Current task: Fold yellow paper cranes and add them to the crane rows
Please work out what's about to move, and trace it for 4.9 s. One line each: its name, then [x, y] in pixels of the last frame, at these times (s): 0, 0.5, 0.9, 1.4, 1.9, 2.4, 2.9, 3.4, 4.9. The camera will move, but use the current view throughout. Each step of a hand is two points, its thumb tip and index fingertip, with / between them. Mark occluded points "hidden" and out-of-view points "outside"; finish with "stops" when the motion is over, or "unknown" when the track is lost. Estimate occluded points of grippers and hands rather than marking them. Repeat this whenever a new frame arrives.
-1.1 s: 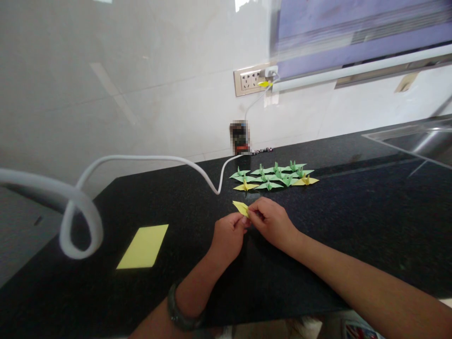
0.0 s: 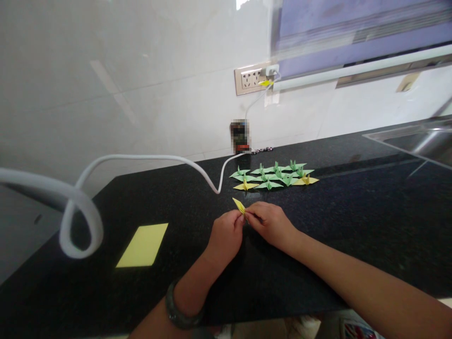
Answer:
yellow origami crane in progress: [240, 207] [245, 209] [246, 208] [246, 207] [246, 207] [245, 210] [245, 213] [245, 214] [247, 223]
left hand: [242, 217]/[247, 221] [244, 220]/[248, 222] [241, 214]/[242, 212] [242, 215]/[245, 215] [243, 214]/[242, 213] [243, 213]/[239, 205] [244, 213]/[243, 212] [244, 213]/[244, 211] [249, 217]/[253, 224]
right hand: [248, 216]/[244, 217] [250, 215]/[248, 216] [249, 212]/[248, 214] [248, 214]/[246, 212] [248, 213]/[247, 212] [249, 214]/[247, 213] [247, 212]/[251, 215] [249, 212]/[251, 216] [250, 216]/[251, 208]

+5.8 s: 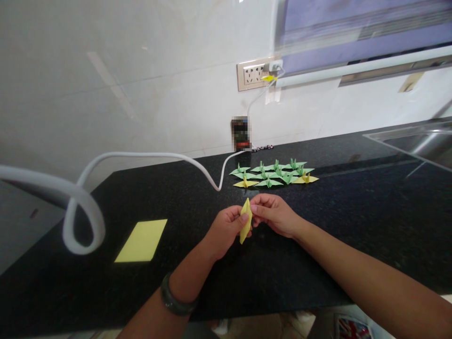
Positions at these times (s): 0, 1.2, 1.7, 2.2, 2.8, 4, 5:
yellow origami crane in progress: [246, 220] [244, 222] [244, 225] [251, 228] [242, 210] [239, 209] [246, 213]
left hand: [250, 213]/[254, 218] [252, 215]/[248, 221] [251, 217]/[248, 224] [254, 222]/[254, 227] [246, 208]/[246, 211] [238, 205]/[231, 196] [245, 216]/[247, 207]
right hand: [252, 208]/[250, 210] [249, 210]/[254, 214] [248, 213]/[247, 211] [250, 206]/[254, 213] [245, 218]/[253, 224] [249, 209]/[250, 211] [250, 211]/[248, 215]

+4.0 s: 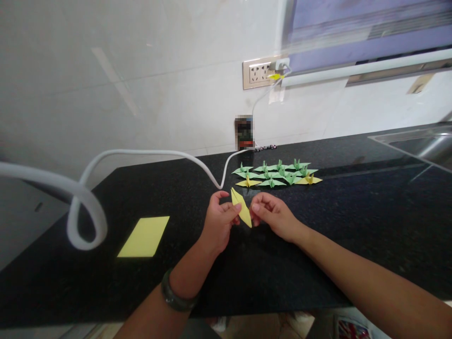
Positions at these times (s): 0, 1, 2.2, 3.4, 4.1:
yellow origami crane in progress: [242, 208] [248, 213] [248, 216] [239, 207] [248, 224]
left hand: [241, 205]/[234, 195] [247, 215]/[250, 207] [248, 210]/[246, 205] [241, 205]/[245, 210] [245, 209]/[247, 218]
right hand: [252, 209]/[253, 211] [252, 211]/[251, 215] [249, 209]/[251, 214] [251, 218]/[241, 215] [253, 224]/[242, 224]

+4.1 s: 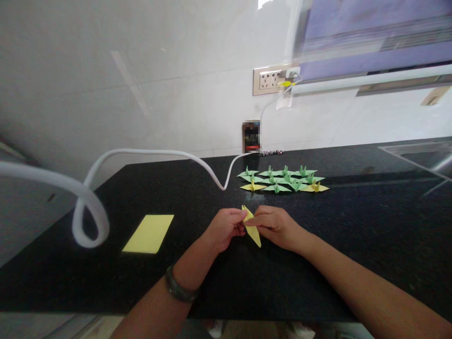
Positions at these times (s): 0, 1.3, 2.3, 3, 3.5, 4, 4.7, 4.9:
yellow origami crane in progress: [251, 227] [249, 215] [248, 212] [253, 207] [252, 210] [252, 208] [253, 214] [255, 216]
left hand: [249, 212]/[250, 221] [253, 214]/[254, 222] [246, 208]/[250, 217] [254, 218]/[254, 213] [251, 217]/[253, 219] [250, 216]/[247, 210] [253, 216]/[251, 219] [254, 218]/[253, 223]
right hand: [256, 228]/[245, 227] [251, 225]/[258, 223] [255, 218]/[254, 221] [257, 214]/[259, 217] [257, 215]/[250, 205] [255, 215]/[256, 215] [255, 215]/[254, 214] [258, 213]/[258, 215]

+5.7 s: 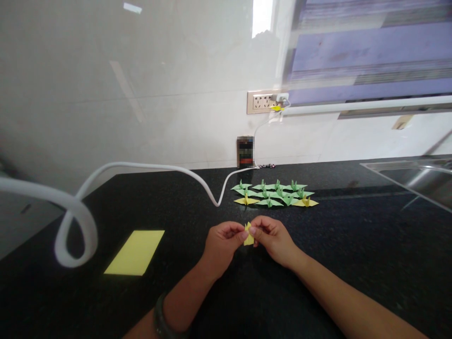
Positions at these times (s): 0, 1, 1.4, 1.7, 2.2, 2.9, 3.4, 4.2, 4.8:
right hand: [250, 230]/[251, 233] [249, 233]/[249, 238] [255, 220]/[253, 226] [256, 220]/[252, 225] [256, 222]/[250, 225] [253, 227]/[251, 224] stops

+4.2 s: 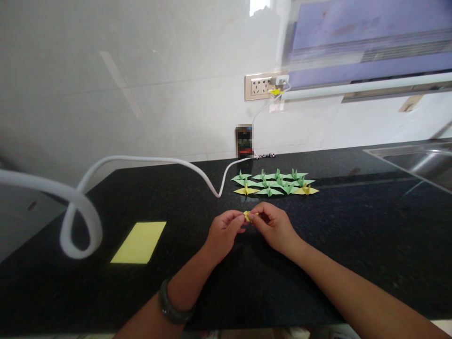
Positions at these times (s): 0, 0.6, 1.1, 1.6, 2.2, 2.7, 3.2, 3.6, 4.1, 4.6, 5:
right hand: [252, 216]/[251, 218] [252, 216]/[250, 219] [252, 218]/[250, 220] [253, 218]/[247, 221] [253, 212]/[252, 214] [255, 209]/[254, 212] [255, 211]/[253, 208] [255, 213]/[253, 212] [257, 217]/[254, 219] stops

